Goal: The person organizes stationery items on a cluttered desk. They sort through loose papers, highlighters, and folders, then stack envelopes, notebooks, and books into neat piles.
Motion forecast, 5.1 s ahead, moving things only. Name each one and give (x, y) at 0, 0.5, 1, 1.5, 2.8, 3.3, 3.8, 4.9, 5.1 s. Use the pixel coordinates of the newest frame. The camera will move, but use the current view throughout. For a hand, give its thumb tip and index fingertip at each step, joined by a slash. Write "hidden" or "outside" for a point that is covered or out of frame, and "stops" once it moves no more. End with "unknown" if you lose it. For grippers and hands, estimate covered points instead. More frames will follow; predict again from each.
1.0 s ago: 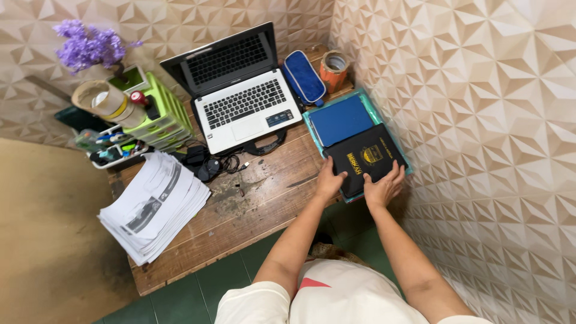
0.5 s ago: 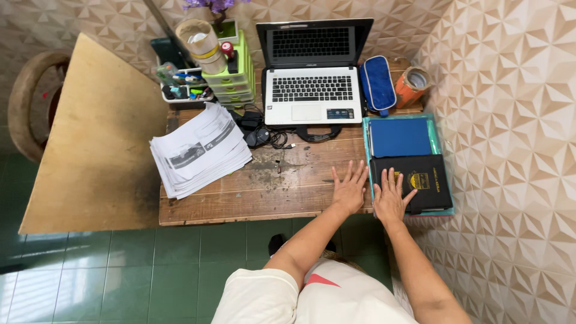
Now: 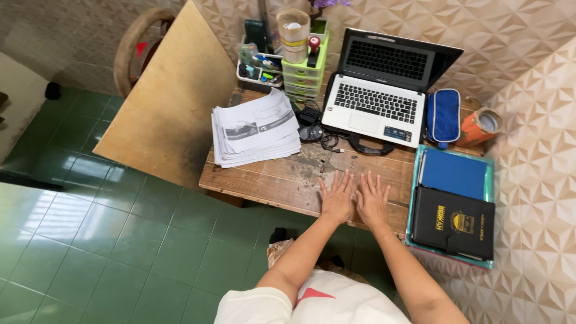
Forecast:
small binder clip: (322, 167) (322, 167) (322, 167) (322, 167) (322, 167) (324, 153) (325, 162) (304, 74) hidden
left hand: (350, 196)/(351, 174) (297, 168)/(291, 147) (284, 122)/(276, 101) (291, 88)/(278, 65) (289, 107)/(277, 79) (301, 156)/(305, 135) (300, 164)/(305, 144) (289, 109)/(285, 81) (288, 108)/(283, 79)
right hand: (356, 192)/(362, 175) (305, 163)/(310, 145) (300, 115)/(311, 96) (303, 88)/(322, 69) (308, 106)/(321, 85) (321, 151)/(321, 144) (321, 160)/(321, 156) (296, 76)/(304, 61) (301, 88)/(325, 59)

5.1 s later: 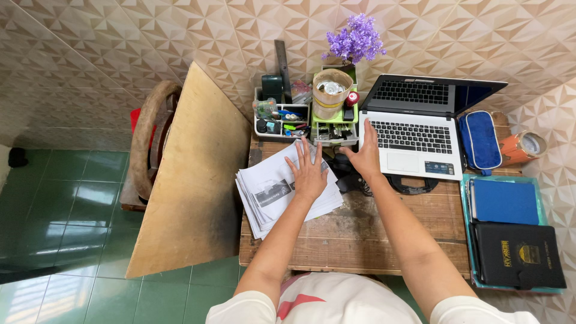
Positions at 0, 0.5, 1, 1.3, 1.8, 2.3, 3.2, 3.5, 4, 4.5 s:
printed sheet of paper: (291, 185) (291, 185) (291, 185) (291, 185) (288, 181) (284, 184) (330, 194) (360, 216) (371, 223) (370, 224)
left hand: (327, 172)/(319, 142) (326, 156)/(317, 126) (322, 160)/(309, 130) (296, 193)/(278, 169) (285, 209)/(268, 187) (294, 218)/(282, 196) (292, 222)/(291, 211) (319, 241)/(320, 229) (304, 233)/(302, 225) (263, 210)/(253, 203)
right hand: (341, 149)/(368, 118) (344, 131)/(358, 111) (343, 134)/(359, 116) (329, 170)/(335, 166) (327, 177)/(330, 176) (323, 189)/(327, 187) (374, 211)/(374, 211) (403, 234)/(403, 234) (409, 239)/(418, 238) (343, 196)/(343, 193)

